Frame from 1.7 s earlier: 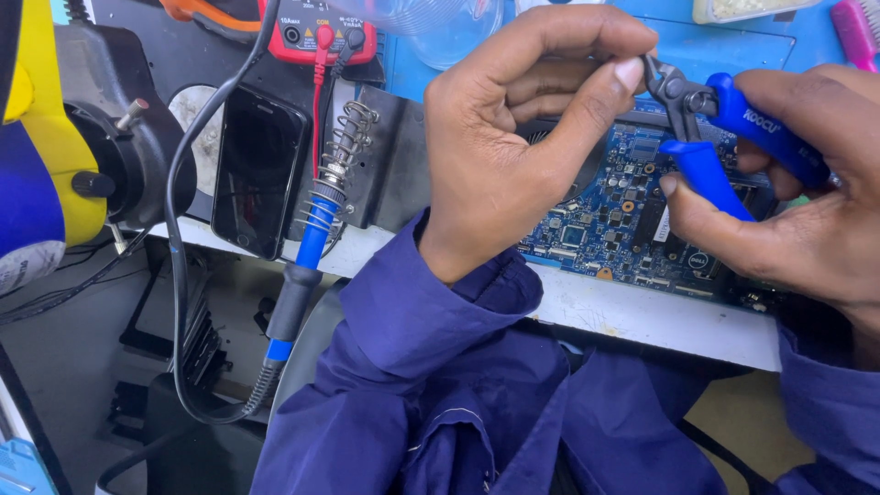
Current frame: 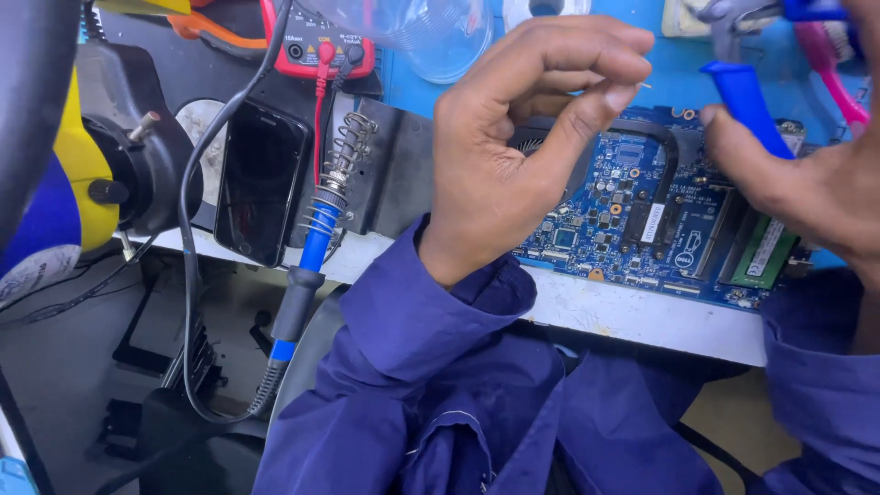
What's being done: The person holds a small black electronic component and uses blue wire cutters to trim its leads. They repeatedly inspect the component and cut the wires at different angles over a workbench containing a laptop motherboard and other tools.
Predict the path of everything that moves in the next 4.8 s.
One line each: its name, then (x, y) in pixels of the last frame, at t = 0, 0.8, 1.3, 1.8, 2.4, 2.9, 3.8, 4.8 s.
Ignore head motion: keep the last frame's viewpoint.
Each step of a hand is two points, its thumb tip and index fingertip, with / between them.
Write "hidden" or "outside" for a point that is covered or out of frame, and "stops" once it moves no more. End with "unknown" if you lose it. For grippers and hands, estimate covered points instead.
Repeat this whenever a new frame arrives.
small black electronic component: (638, 83) (715, 140) (717, 165) (706, 173) (708, 174) (708, 180) (709, 196) (710, 177)
left hand: (621, 91)/(634, 73) (693, 172)/(707, 148) (704, 192)/(709, 132) (702, 176)/(704, 169) (695, 166)/(707, 171) (699, 166)/(706, 170) (703, 183)/(702, 187) (698, 171)/(711, 160)

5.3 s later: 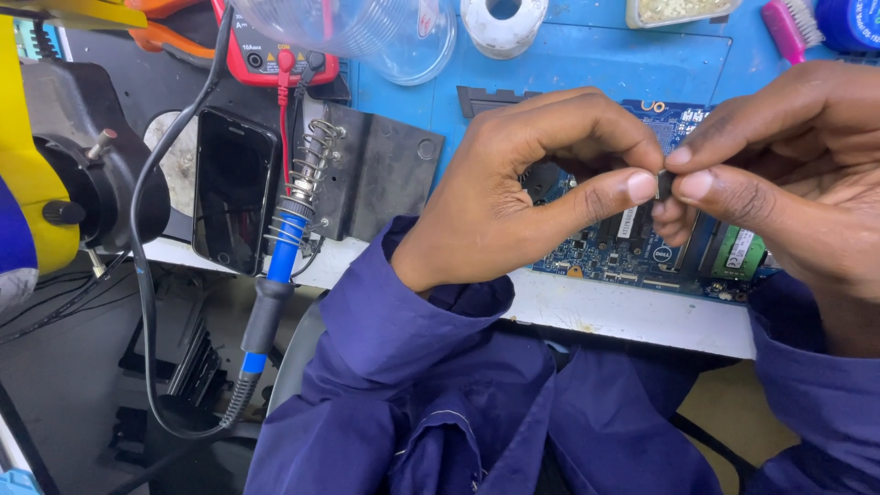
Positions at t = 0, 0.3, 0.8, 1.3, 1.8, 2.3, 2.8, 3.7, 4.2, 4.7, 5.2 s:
small black electronic component: (665, 184) (683, 214) (671, 244) (668, 238) (672, 231) (670, 198) (664, 197) (661, 190) (646, 170) (627, 156) (618, 142)
left hand: (650, 178)/(659, 174) (659, 216)/(670, 195) (661, 235)/(664, 220) (661, 244)/(667, 211) (655, 243)/(664, 202) (662, 217)/(665, 205) (656, 217)/(657, 201) (651, 203)/(654, 187) (634, 175)/(630, 162) (616, 167)/(624, 134) (606, 157)/(622, 118)
right hand: (682, 179)/(689, 151) (691, 213)/(715, 168) (689, 260)/(680, 232) (693, 247)/(682, 221) (693, 225)/(684, 209) (679, 202)/(689, 154) (660, 184)/(677, 178) (663, 189)/(676, 167) (664, 169)/(684, 157) outside outside

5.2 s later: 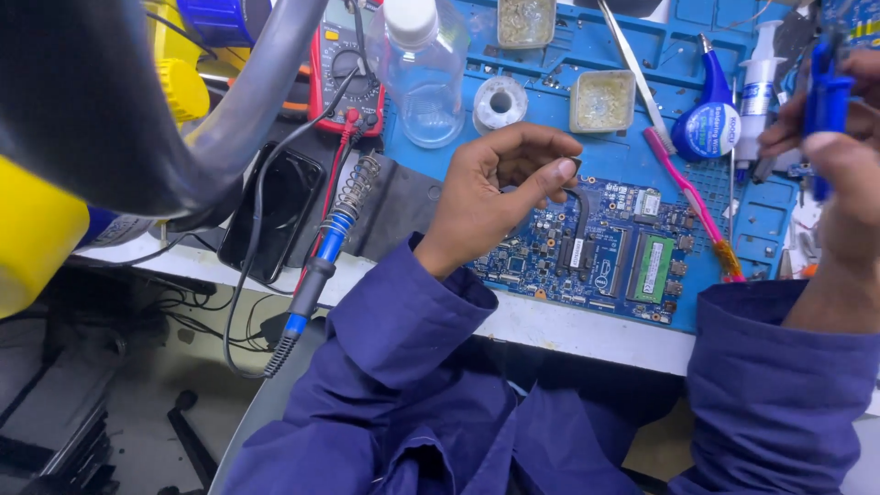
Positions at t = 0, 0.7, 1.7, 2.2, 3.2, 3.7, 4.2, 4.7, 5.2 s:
blue-handled wire cutters: (822, 117) (615, 185) (627, 183) (625, 184) (620, 187) (618, 188) (636, 176) (627, 191) (625, 192)
right hand: (789, 138)/(825, 69) (608, 219)/(593, 164) (621, 196)/(635, 160) (620, 193)/(634, 160) (616, 194)/(620, 172) (611, 195)/(615, 185) (639, 198)/(636, 149) (625, 212)/(623, 172) (626, 206)/(633, 175)

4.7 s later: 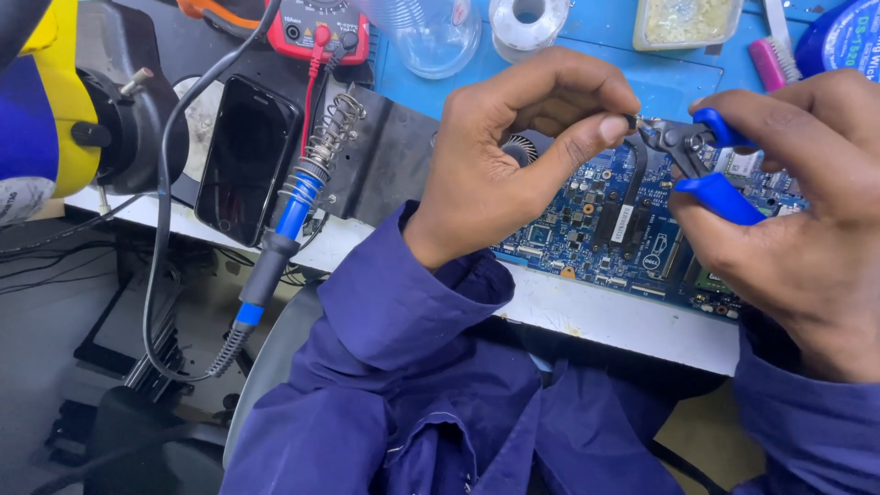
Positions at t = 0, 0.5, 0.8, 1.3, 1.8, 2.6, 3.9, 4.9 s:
small black electronic component: (630, 124) (628, 126) (627, 130) (625, 132) (629, 128) (620, 139) (613, 132) (672, 189)
blue-handled wire cutters: (704, 159) (704, 158) (702, 160) (698, 162) (695, 164) (703, 161) hidden (852, 96)
left hand: (625, 126)/(629, 106) (621, 126)/(631, 110) (619, 126)/(630, 112) (615, 127)/(625, 114) (619, 132)/(626, 108) (614, 142)/(620, 122) (615, 145)/(616, 111) (649, 198)/(656, 178)
right hand: (698, 173)/(704, 113) (701, 162)/(719, 115) (699, 155)/(713, 122) (705, 167)/(697, 134) (668, 160)/(678, 147) (710, 154)/(726, 106) unknown

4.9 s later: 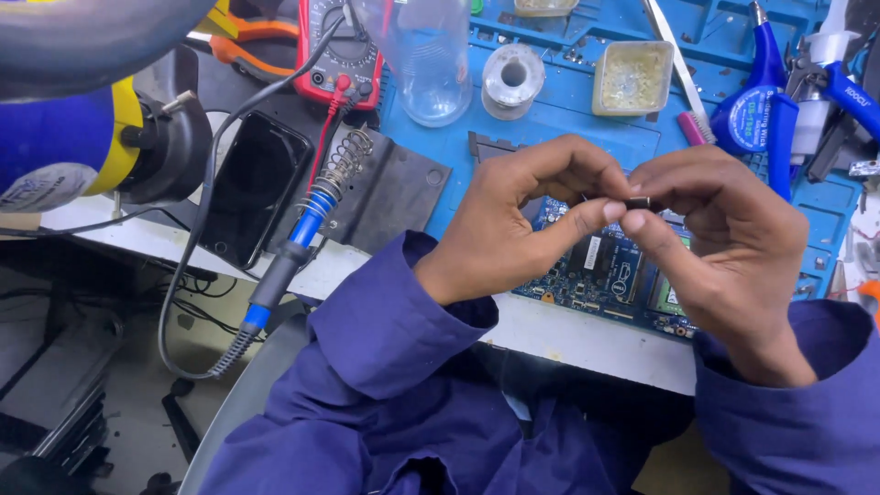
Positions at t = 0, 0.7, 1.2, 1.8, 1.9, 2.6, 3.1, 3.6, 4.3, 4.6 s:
small black electronic component: (638, 203) (634, 213) (628, 216) (624, 217) (623, 218) (616, 222) (630, 223) (633, 210) (624, 208) (627, 204)
left hand: (623, 206)/(627, 190) (619, 219)/(626, 216) (618, 218)/(622, 222) (607, 220)/(609, 223) (603, 223)/(605, 226) (597, 229)/(594, 228) (622, 213)/(629, 201) (619, 210)/(620, 201) (607, 202)/(613, 200) (607, 202)/(619, 185)
right hand: (628, 208)/(648, 196) (636, 216)/(654, 198) (630, 216)/(647, 200) (626, 219)/(647, 203) (627, 219)/(648, 204) (622, 220)/(642, 207) (643, 221)/(657, 199) (633, 217)/(654, 201) (619, 215)/(634, 205) (630, 207)/(648, 192)

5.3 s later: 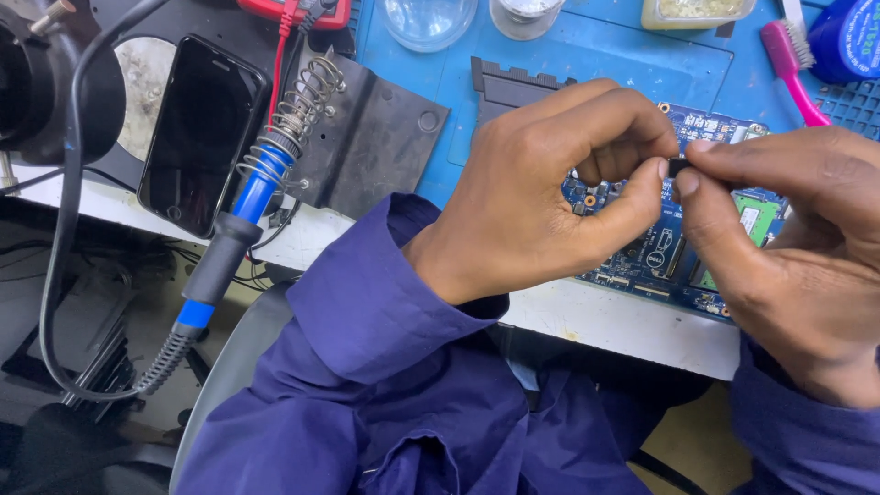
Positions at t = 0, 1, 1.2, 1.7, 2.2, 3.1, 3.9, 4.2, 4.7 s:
small black electronic component: (678, 168) (686, 170) (683, 173) (691, 172) (674, 182) (703, 193) (695, 200) (686, 193) (696, 198)
left hand: (653, 167)/(666, 163) (662, 165)/(678, 159) (659, 170)/(674, 164) (661, 171)/(682, 164) (646, 178)/(667, 178) (691, 187)/(692, 195) (694, 193)/(684, 202) (684, 186)/(669, 192) (692, 184)/(691, 188)
right hand: (688, 164)/(704, 153) (694, 175)/(713, 150) (695, 175)/(707, 157) (702, 177)/(714, 153) (686, 181)/(700, 165) (721, 187)/(726, 161) (702, 195)/(720, 181) (683, 190)/(696, 179) (700, 193)/(720, 172)

